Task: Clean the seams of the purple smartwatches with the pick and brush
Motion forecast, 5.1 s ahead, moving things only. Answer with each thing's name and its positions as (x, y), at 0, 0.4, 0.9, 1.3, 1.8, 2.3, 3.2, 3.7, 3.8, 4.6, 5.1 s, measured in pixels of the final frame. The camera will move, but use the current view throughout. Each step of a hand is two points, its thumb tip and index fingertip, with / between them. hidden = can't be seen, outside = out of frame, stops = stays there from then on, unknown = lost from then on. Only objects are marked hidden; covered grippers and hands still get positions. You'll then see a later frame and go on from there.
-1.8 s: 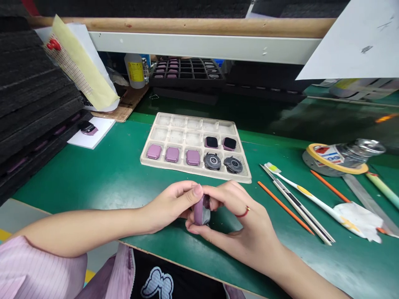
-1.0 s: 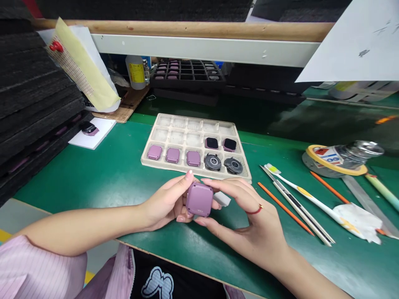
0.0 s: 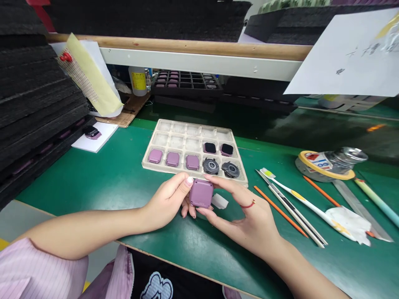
purple smartwatch: (201, 194) (209, 151) (191, 144) stops
purple smartwatch: (209, 148) (209, 148) (209, 148) (210, 142) (208, 156) (202, 191) (206, 200) (208, 200) (208, 201) (207, 200) (205, 198)
purple smartwatch: (227, 149) (227, 149) (227, 149) (227, 149) (224, 145) (173, 190) (198, 198) (199, 198) (199, 198) (197, 197) (194, 195)
left hand: (197, 176)/(193, 193) (205, 193)/(203, 202) (204, 205)/(203, 210) (201, 208)/(201, 212) (201, 209)/(201, 214) (196, 177)/(212, 192) (208, 189)/(216, 195) (218, 233)/(215, 194) (218, 234)/(216, 194) (219, 233)/(215, 192) (215, 219)/(212, 191)
right hand: (202, 206)/(204, 180) (206, 158)/(209, 146) (208, 145)/(208, 138) (214, 150)/(210, 140) (224, 152)/(226, 144) (200, 198)/(195, 175) (198, 204)/(196, 185) (193, 212)/(196, 180) (193, 213)/(196, 180) (196, 208)/(197, 180) (190, 229)/(197, 175)

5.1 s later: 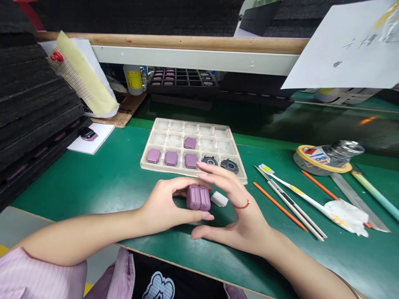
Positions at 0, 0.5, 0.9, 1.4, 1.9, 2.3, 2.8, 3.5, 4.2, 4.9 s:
purple smartwatch: (204, 198) (208, 208) (214, 200) (212, 200) (207, 200) (211, 200) (216, 199) (212, 200) (206, 203) (210, 213)
purple smartwatch: (193, 197) (197, 209) (202, 198) (200, 198) (198, 197) (200, 199) (204, 197) (201, 198) (195, 202) (198, 212)
left hand: (216, 219)/(212, 190) (213, 215)/(223, 203) (223, 235)/(209, 168) (219, 231)/(214, 196) (216, 211)/(217, 195) (219, 234)/(216, 191) (217, 216)/(219, 190) (215, 208)/(217, 191) (217, 224)/(215, 199) (210, 224)/(223, 206)
right hand: (191, 229)/(196, 175) (197, 220)/(195, 166) (195, 212)/(212, 164) (196, 208)/(212, 163) (195, 208)/(204, 165) (195, 212)/(208, 165) (196, 211)/(209, 163) (195, 209)/(207, 166) (196, 212)/(201, 180) (227, 187)/(205, 164)

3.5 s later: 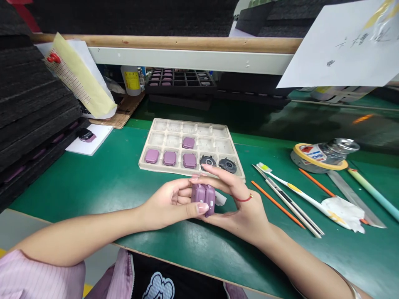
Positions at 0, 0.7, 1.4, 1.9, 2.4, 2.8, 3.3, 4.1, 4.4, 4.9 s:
purple smartwatch: (209, 199) (203, 203) (208, 212) (207, 204) (209, 199) (202, 199) (195, 188) (191, 200) stops
purple smartwatch: (198, 197) (193, 202) (196, 212) (195, 204) (199, 198) (192, 198) (184, 189) (179, 204) stops
left hand: (213, 207)/(215, 190) (214, 222)/(213, 198) (208, 223)/(221, 204) (203, 210)/(225, 204) (220, 230)/(213, 183) (216, 222)/(213, 196) (209, 196)/(210, 189) (199, 174)/(209, 201) (200, 176)/(203, 204) (197, 174)/(202, 189)
right hand: (193, 209)/(204, 165) (194, 211)/(197, 180) (224, 186)/(202, 163) (190, 225)/(199, 162) (195, 213)/(213, 160) (192, 216)/(196, 173) (200, 215)/(210, 192) (191, 212)/(197, 208) (203, 201)/(202, 204) (193, 211)/(197, 211)

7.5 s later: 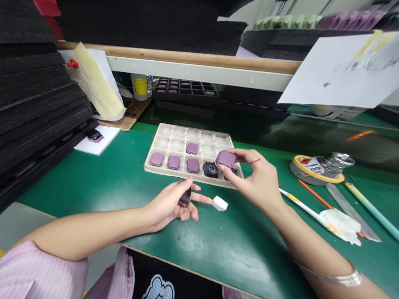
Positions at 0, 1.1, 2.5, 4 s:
purple smartwatch: (226, 159) (211, 151) stops
purple smartwatch: (185, 198) (199, 198) (202, 196) (218, 172)
left hand: (199, 176)/(197, 188) (202, 177)/(205, 196) (204, 176)/(213, 198) (201, 179)/(198, 194)
right hand: (220, 164)/(225, 154) (202, 203)/(205, 206) (216, 215)/(205, 213) (215, 180)/(218, 165)

